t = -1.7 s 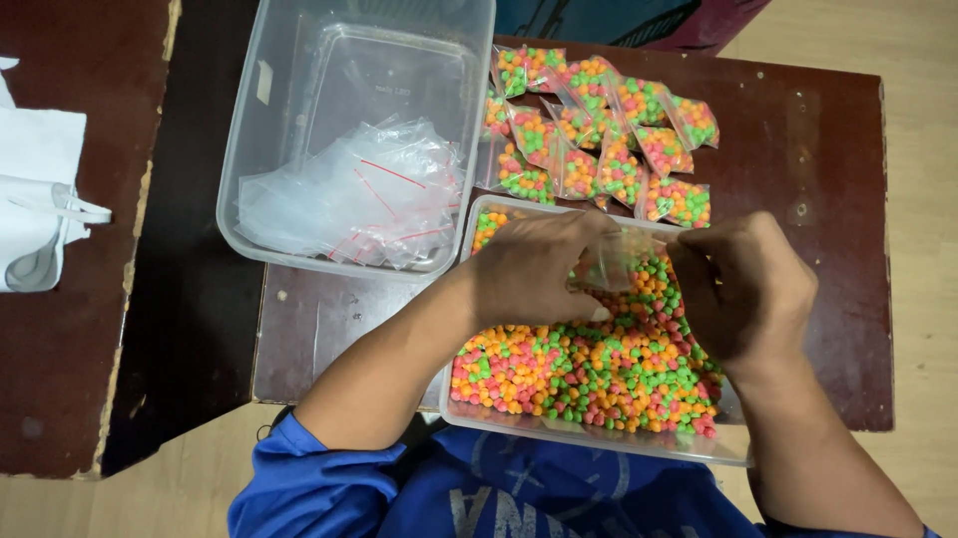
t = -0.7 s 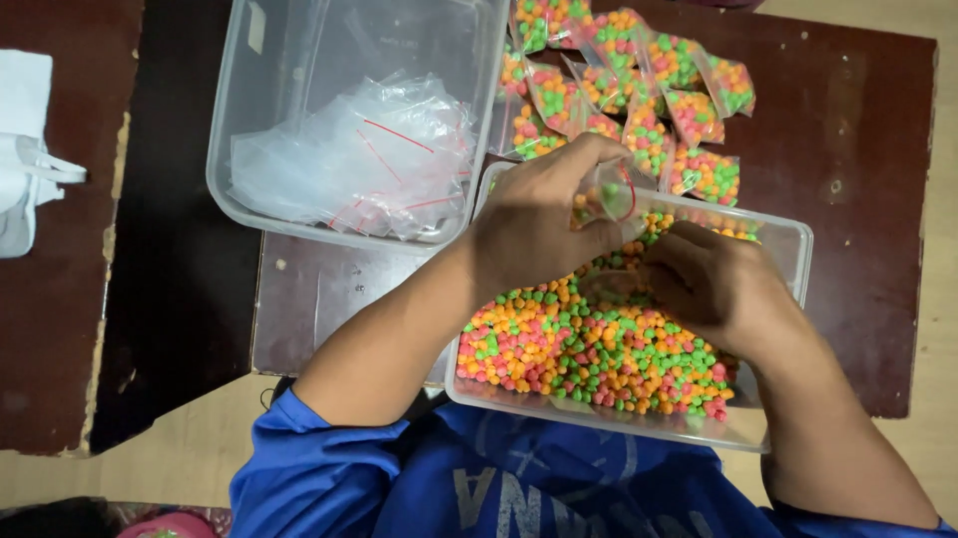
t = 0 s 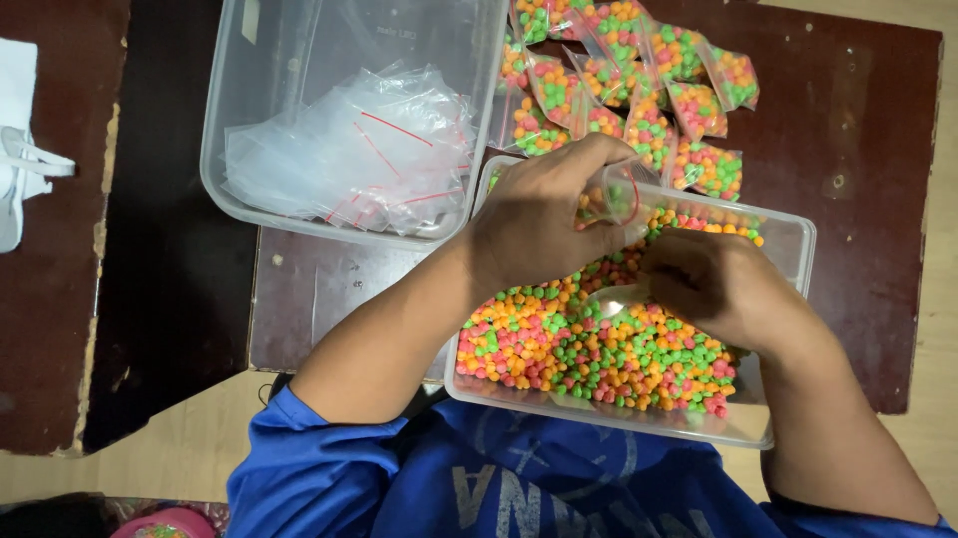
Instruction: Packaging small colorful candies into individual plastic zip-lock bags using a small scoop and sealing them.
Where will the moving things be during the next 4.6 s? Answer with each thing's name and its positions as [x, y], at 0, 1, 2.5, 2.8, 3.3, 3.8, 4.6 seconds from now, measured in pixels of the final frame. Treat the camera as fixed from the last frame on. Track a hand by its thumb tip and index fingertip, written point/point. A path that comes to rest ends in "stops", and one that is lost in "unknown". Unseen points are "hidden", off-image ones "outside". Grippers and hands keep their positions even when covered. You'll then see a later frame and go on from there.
small clear zip-lock bag: [608, 202] [618, 219] [594, 181] stops
small clear plastic scoop: [621, 300] [694, 212] [637, 327] [708, 354] [627, 282] [538, 342] [685, 310]
left hand: [643, 223]/[631, 167] [638, 244]/[629, 192] [633, 207]/[628, 136] stops
right hand: [652, 283]/[651, 291] [762, 193]/[774, 221] [644, 300]/[648, 317] [724, 322]/[718, 344] [676, 276]/[652, 269] [575, 342]/[584, 340] [745, 286]/[723, 300]

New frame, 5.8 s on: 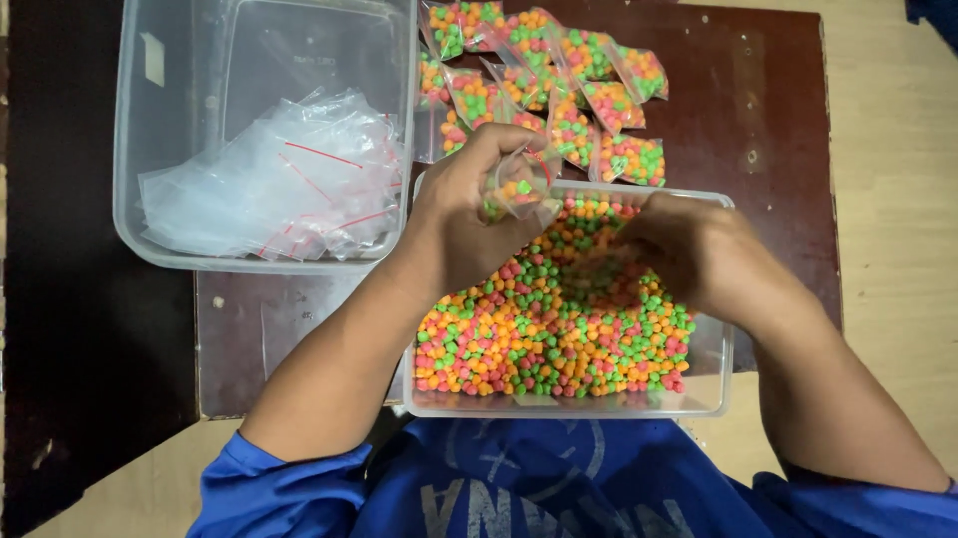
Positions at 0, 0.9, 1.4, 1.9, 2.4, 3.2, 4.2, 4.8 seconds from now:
small clear zip-lock bag: [516, 187] [523, 195] [524, 197] [530, 204] [550, 220] [508, 178] [527, 193] [532, 197]
small clear plastic scoop: [599, 272] [593, 256] [592, 259] [581, 264] [638, 215] [574, 278] [583, 248] [574, 255]
left hand: [549, 208]/[539, 147] [559, 219]/[548, 157] [558, 217]/[549, 160] [562, 227]/[552, 167] [554, 236]/[543, 199] [550, 203]/[539, 142] [569, 217]/[549, 163] [570, 221]/[548, 170]
right hand: [631, 247]/[620, 245] [621, 246]/[610, 244] [618, 244]/[610, 243] [612, 249]/[603, 246] [702, 193]/[694, 191] [619, 253]/[611, 252] [610, 244]/[598, 234] [608, 243]/[605, 234]

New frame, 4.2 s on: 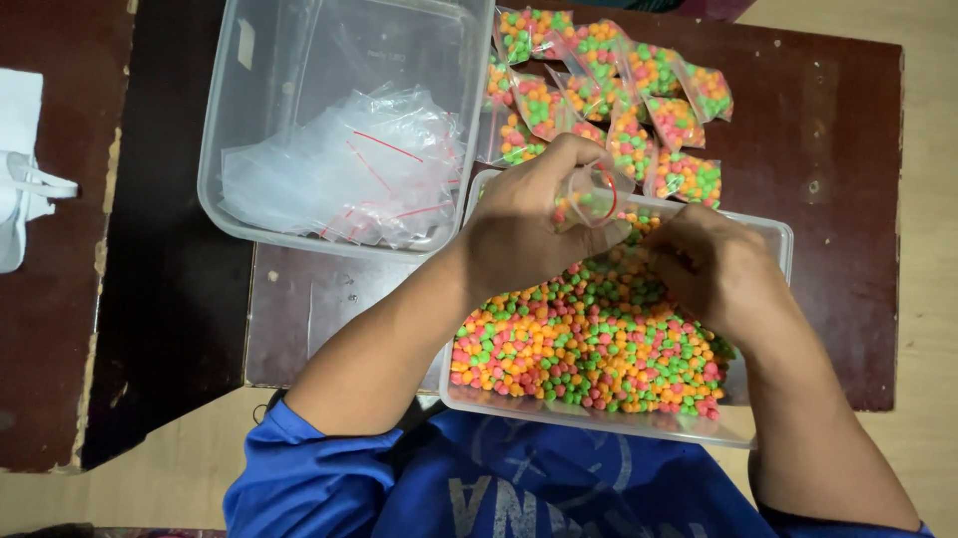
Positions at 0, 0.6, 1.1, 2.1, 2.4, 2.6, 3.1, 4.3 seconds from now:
small clear zip-lock bag: [587, 200] [590, 205] [597, 232] [602, 224] [588, 209] [590, 211] stops
small clear plastic scoop: [629, 262] [619, 267] [671, 225] [689, 186] [638, 259] [609, 291] [616, 272] [651, 292]
left hand: [629, 228]/[611, 173] [628, 232]/[608, 180] [600, 242]/[592, 221] [623, 250]/[603, 207] [622, 237]/[607, 181] [622, 233]/[601, 187] [620, 234]/[602, 179] [624, 239]/[598, 192]
right hand: [657, 260]/[645, 249] [656, 259]/[653, 250] [733, 226]/[720, 231] [762, 192]/[750, 200] [690, 242]/[683, 244] [634, 265]/[646, 283] [648, 262]/[647, 255] [695, 267]/[685, 270]

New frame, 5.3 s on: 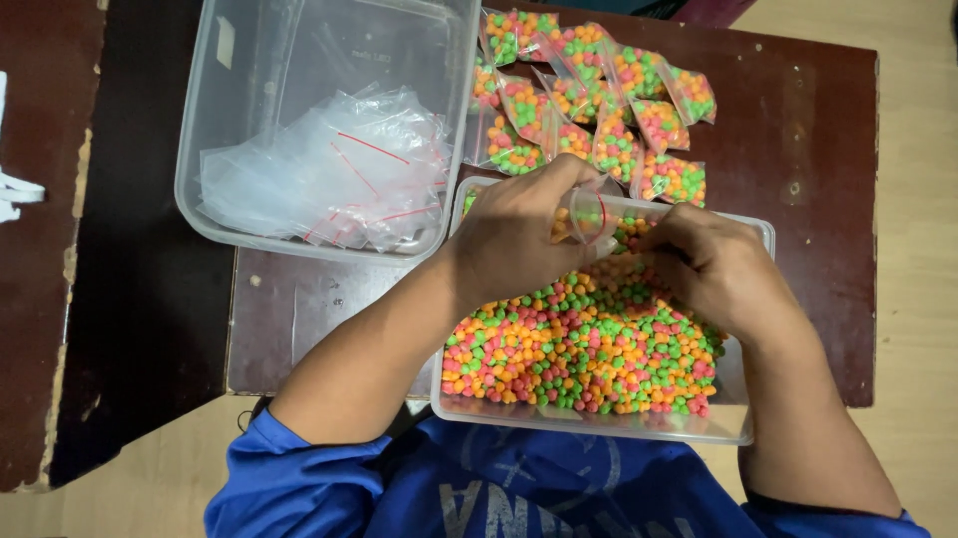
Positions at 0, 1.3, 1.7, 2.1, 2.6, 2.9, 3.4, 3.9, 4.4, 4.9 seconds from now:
small clear zip-lock bag: [584, 218] [593, 240] [586, 219] [575, 203] [573, 207] [577, 208] [589, 239] [548, 179] [563, 194] [569, 200]
small clear plastic scoop: [623, 269] [647, 226] [662, 204] [595, 277] [591, 287] [616, 288] [650, 216] [577, 353] [589, 274] [584, 285]
left hand: [607, 239]/[589, 194] [583, 264]/[591, 203] [614, 248]/[589, 194] [621, 240]/[581, 161] [618, 237]/[579, 171] [617, 235]/[585, 180] [607, 253]/[589, 215] [578, 218]/[590, 156] [609, 225]/[601, 175] [615, 233]/[603, 184]
right hand: [657, 255]/[644, 246] [695, 220]/[698, 228] [735, 197]/[726, 206] [613, 257]/[629, 268] [619, 265]/[633, 273] [663, 264]/[667, 266] [730, 200]/[716, 216] [606, 309]/[579, 318] [627, 253]/[632, 266] [613, 265]/[621, 277]

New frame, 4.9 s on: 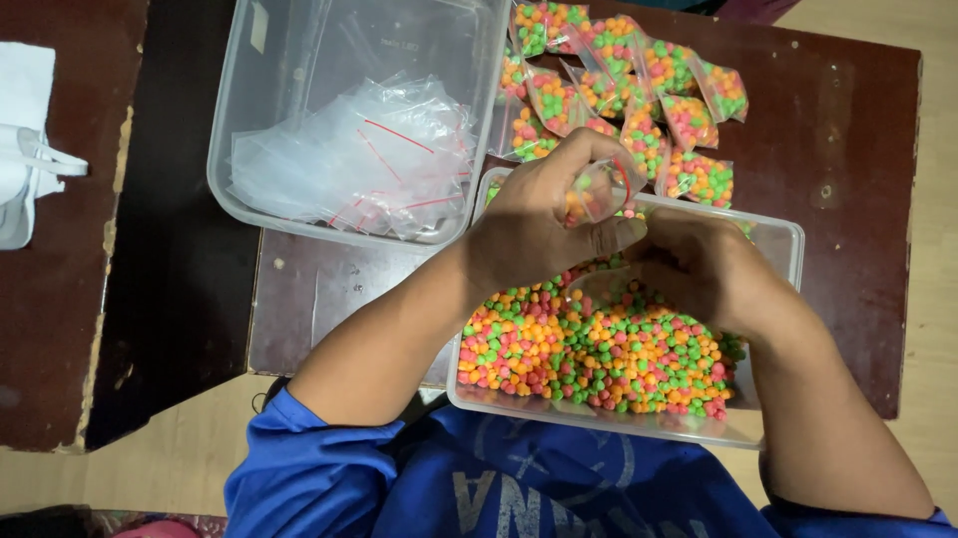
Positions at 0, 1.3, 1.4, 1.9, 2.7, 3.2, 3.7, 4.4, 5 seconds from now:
small clear zip-lock bag: [596, 193] [617, 237] [616, 236] [607, 213] [609, 220] [609, 225] [618, 235] [563, 169] [580, 178]
small clear plastic scoop: [605, 281] [683, 223] [664, 223] [637, 351] [635, 294] [653, 273] [671, 222] [602, 253] [598, 287]
left hand: [643, 227]/[632, 178] [632, 260]/[619, 212] [605, 255]/[610, 216] [647, 244]/[623, 178] [647, 247]/[624, 184] [646, 257]/[622, 197] [616, 236]/[608, 209] [592, 194]/[606, 129] [619, 208]/[626, 149]
right hand: [635, 262]/[642, 275] [746, 195]/[749, 212] [727, 217]/[719, 221] [663, 325]/[651, 313] [683, 264]/[669, 271] [704, 244]/[698, 253] [728, 210]/[732, 225] [629, 248]/[611, 239] [621, 268]/[605, 280]

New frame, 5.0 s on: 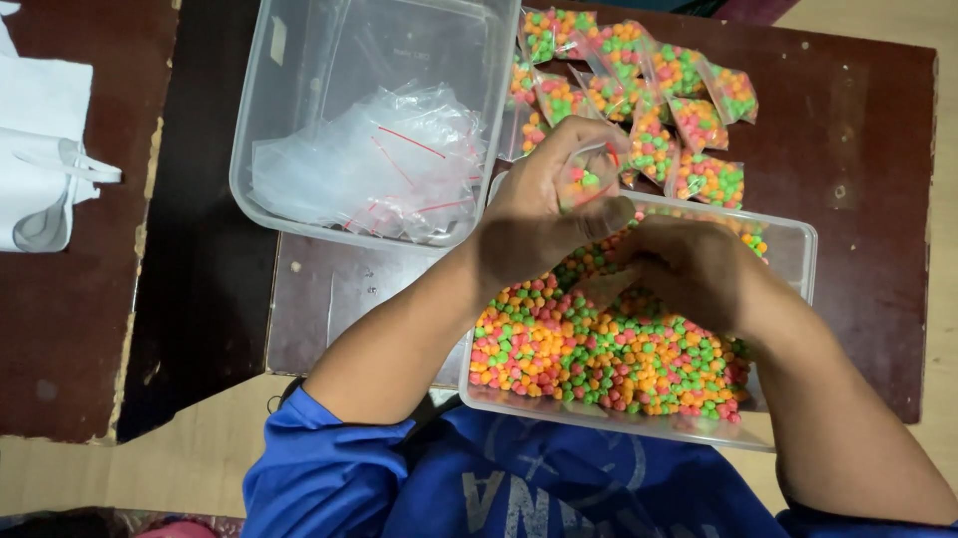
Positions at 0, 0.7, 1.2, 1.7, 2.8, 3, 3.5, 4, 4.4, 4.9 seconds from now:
small clear zip-lock bag: [587, 178] [595, 184] [621, 230] [621, 223] [591, 179] [593, 181] [602, 198] [622, 232] [605, 204] [617, 235]
small clear plastic scoop: [608, 287] [648, 266] [708, 225] [686, 206] [608, 278] [608, 282] [700, 230] [665, 222] [721, 193] hidden
left hand: [625, 205]/[632, 150] [640, 214]/[635, 165] [649, 248]/[629, 203] [656, 246]/[632, 196] [631, 208]/[630, 150] [641, 214]/[633, 159] [656, 221]/[631, 184] [627, 263]/[619, 217] [660, 240]/[642, 186] [647, 294]/[681, 205]
right hand: [631, 268]/[615, 280] [704, 220]/[688, 225] [810, 205]/[784, 198] [793, 185]/[769, 210] [641, 268]/[620, 263] [641, 267]/[628, 269] [785, 217]/[749, 220] [728, 206]/[709, 209] [814, 191]/[777, 184] [663, 270]/[651, 238]

